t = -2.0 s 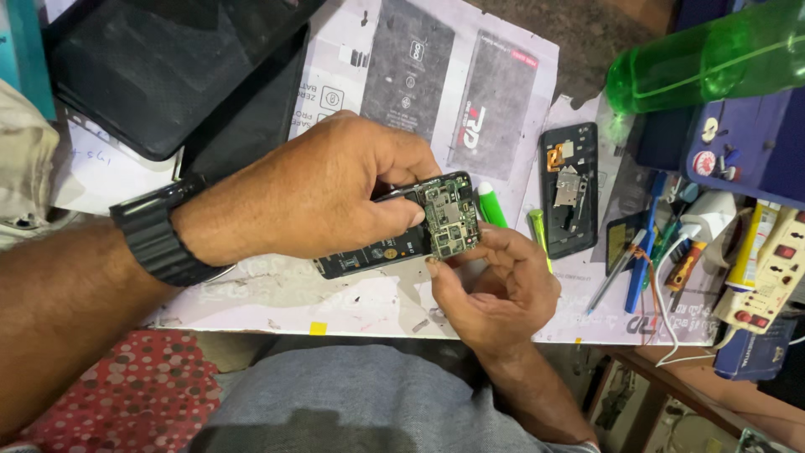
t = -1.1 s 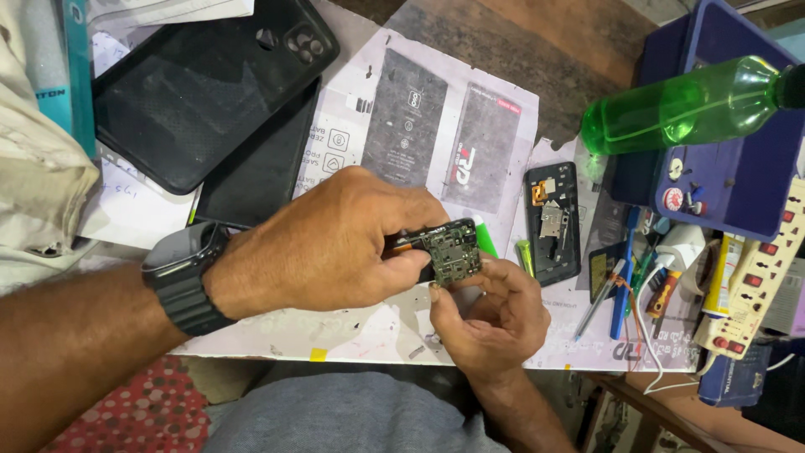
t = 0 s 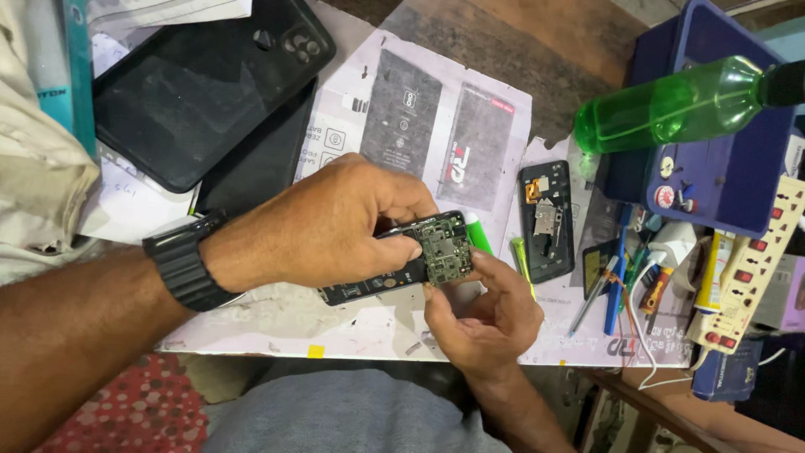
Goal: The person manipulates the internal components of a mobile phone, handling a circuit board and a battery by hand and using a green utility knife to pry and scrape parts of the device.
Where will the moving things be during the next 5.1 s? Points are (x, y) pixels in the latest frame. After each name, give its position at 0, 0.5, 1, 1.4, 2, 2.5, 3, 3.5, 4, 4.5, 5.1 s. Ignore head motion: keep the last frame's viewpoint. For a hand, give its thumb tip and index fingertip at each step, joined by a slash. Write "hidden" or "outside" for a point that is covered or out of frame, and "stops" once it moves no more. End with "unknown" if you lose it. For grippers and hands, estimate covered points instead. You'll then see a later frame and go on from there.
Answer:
green phone circuit board: (445, 249) (446, 250) (447, 251) (447, 248) (447, 246) (446, 248) (446, 250) (446, 249) (446, 255) (444, 266) (440, 265)
left hand: (409, 251)/(430, 237) (412, 259)/(430, 243) (415, 253)/(439, 225) (418, 250)/(446, 235) (412, 246)/(423, 189) (411, 245)/(427, 186) (410, 261)/(433, 193) (412, 259)/(432, 193) (413, 252)/(437, 202) (436, 236)/(440, 234) (440, 230)/(442, 239)
right hand: (429, 286)/(480, 253) (430, 282)/(477, 247) (432, 283)/(476, 251) (434, 283)/(481, 250) (434, 285)/(484, 253) (432, 286)/(482, 254) (431, 279)/(477, 247) (430, 279)/(478, 246) (474, 290)/(485, 243) (434, 312)/(474, 240) (443, 315)/(474, 253)

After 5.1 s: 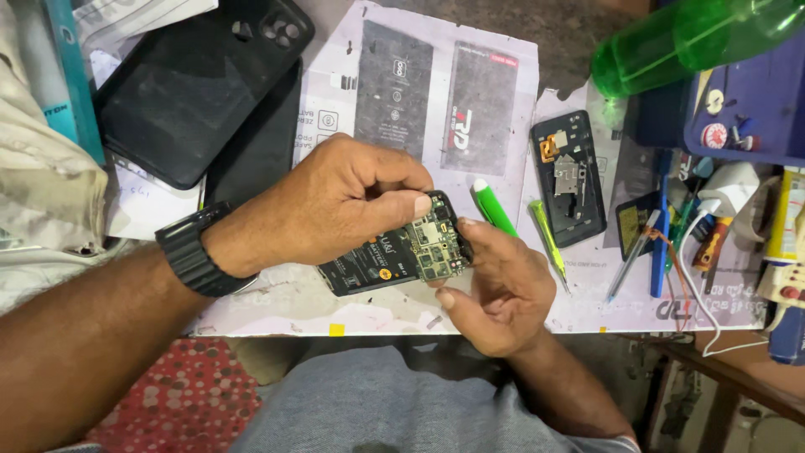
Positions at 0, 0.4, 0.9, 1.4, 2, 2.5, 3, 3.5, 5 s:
opened black smartphone with battery: (392, 247) (397, 248) (394, 252) (390, 254) (385, 257) (392, 236) (414, 233) (432, 242) (435, 241)
green phone circuit board: (435, 240) (441, 239) (439, 244) (434, 246) (431, 246) (435, 215) (453, 217) (461, 244) (458, 237)
left hand: (427, 204)/(434, 213) (428, 204)/(431, 205) (428, 207)/(432, 211) (431, 204)/(432, 212) (428, 204)/(429, 212) (418, 178)/(423, 190) (424, 199)/(434, 191) (434, 233)/(454, 203) (440, 236)/(447, 209)
right hand: (448, 291)/(470, 225) (472, 212)/(451, 202) (460, 208)/(448, 202) (453, 211)/(442, 203) (451, 213)/(441, 205) (436, 253)/(435, 195) (429, 274)/(494, 190) (446, 270)/(505, 234) (451, 264)/(488, 220)

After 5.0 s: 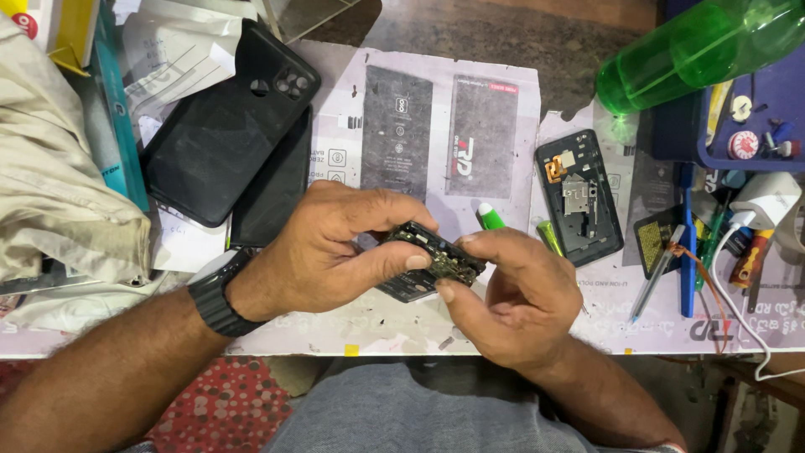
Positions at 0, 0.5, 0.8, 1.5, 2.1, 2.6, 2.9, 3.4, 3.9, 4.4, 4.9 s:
left hand: (423, 259)/(430, 232) (423, 260)/(431, 234) (426, 256)/(427, 231) (426, 279)/(425, 244) (426, 279)/(424, 249) (426, 279)/(428, 251) (425, 276)/(427, 252) (425, 278)/(427, 250) (413, 275)/(421, 249) (416, 275)/(423, 248) (419, 278)/(423, 251)
right hand: (448, 284)/(477, 240) (447, 269)/(472, 243) (445, 283)/(474, 239) (458, 280)/(470, 244) (448, 269)/(468, 243) (449, 272)/(469, 247) (448, 271)/(466, 249) (445, 275)/(467, 251) (457, 265)/(475, 246) (443, 267)/(462, 242) (450, 274)/(451, 249)

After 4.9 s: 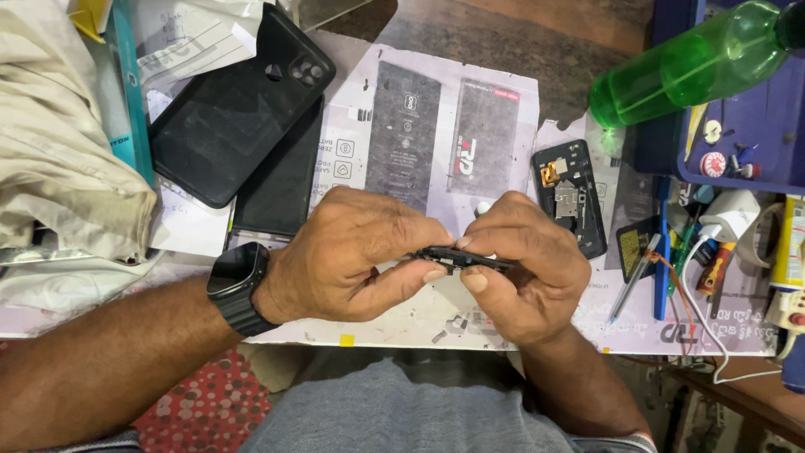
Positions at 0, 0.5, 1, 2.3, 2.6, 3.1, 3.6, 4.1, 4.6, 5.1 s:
opened black smartphone with battery: (455, 257) (454, 255) (447, 246) (380, 267) (377, 270) (368, 282) (366, 282) (386, 269) (386, 271) (416, 270)
green phone circuit board: (463, 262) (461, 260) (463, 248) (422, 245) (422, 249) (416, 264) (416, 262) (426, 247) (424, 247) (434, 271)
left hand: (437, 271)/(445, 244) (436, 271)/(447, 237) (439, 255)/(444, 231) (386, 233)/(402, 249) (383, 239)/(390, 257) (399, 248)/(386, 260) (404, 255)/(390, 254) (413, 240)/(398, 247) (412, 245)/(406, 244) (415, 276)/(423, 256)
right hand: (464, 269)/(467, 245) (458, 263)/(466, 244) (465, 259)/(476, 219) (435, 287)/(441, 219) (436, 291)/(441, 224) (428, 303)/(425, 239) (423, 297)/(424, 236) (437, 272)/(425, 225) (438, 269)/(429, 252) (443, 292)/(447, 266)

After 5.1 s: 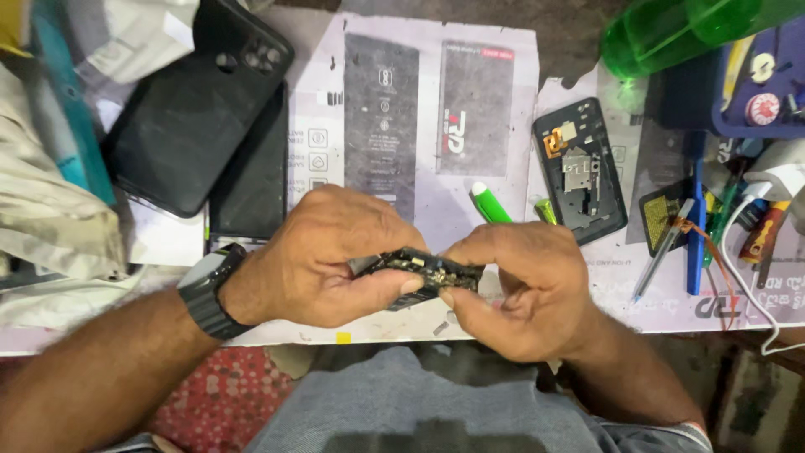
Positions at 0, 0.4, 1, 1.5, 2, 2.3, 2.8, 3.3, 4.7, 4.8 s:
opened black smartphone with battery: (415, 273) (441, 284) (439, 287) (440, 286) (436, 277) (433, 271) (436, 276) (439, 281) (443, 286) (444, 286)
green phone circuit board: (436, 273) (449, 292) (448, 296) (449, 293) (449, 283) (446, 275) (448, 282) (448, 286) (454, 295) (455, 295)
left hand: (412, 282)/(419, 260) (423, 299)/(432, 268) (424, 303)/(428, 273) (416, 293)/(424, 268) (422, 284)/(425, 261) (421, 279)/(427, 254) (423, 290)/(426, 259) stops
right hand: (450, 293)/(452, 265) (449, 290)/(466, 270) (442, 294)/(461, 269) (446, 290)/(464, 272) (440, 281)/(461, 263) (441, 274)/(458, 255) (442, 283)/(458, 259) (437, 289)/(454, 267) stops

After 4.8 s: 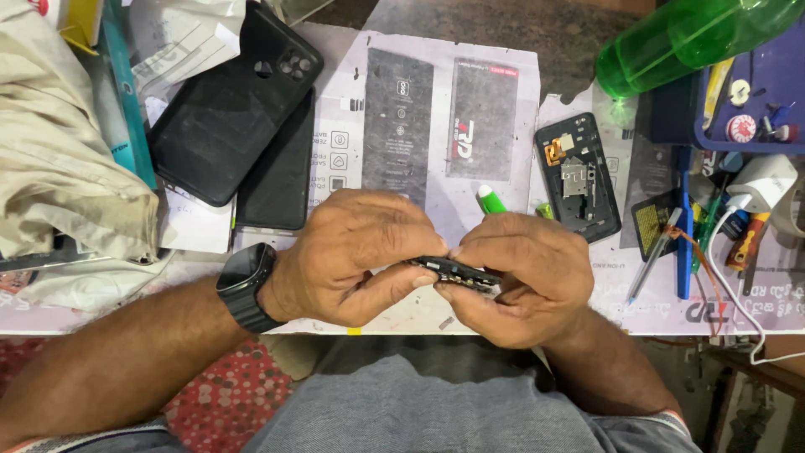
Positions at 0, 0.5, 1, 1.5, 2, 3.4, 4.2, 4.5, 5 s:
opened black smartphone with battery: (452, 271) (450, 267) (439, 262) (430, 254) (428, 253) (414, 234) (401, 257) (395, 257) (396, 249)
green phone circuit board: (462, 278) (464, 275) (457, 272) (448, 266) (443, 264) (453, 219) (442, 240) stops
left hand: (428, 274)/(436, 248) (422, 280)/(438, 241) (428, 271)/(438, 242) (424, 264)/(441, 225) (422, 260)/(448, 221) (420, 262)/(439, 172) (399, 283)/(439, 189) (391, 279)/(435, 185) (394, 277)/(431, 169)
right hand: (443, 275)/(465, 251) (448, 271)/(470, 249) (448, 283)/(471, 246) (445, 284)/(472, 247) (443, 279)/(470, 249) (466, 260)/(480, 199) (456, 268)/(472, 237) (456, 267)/(469, 236) (452, 271)/(467, 245)

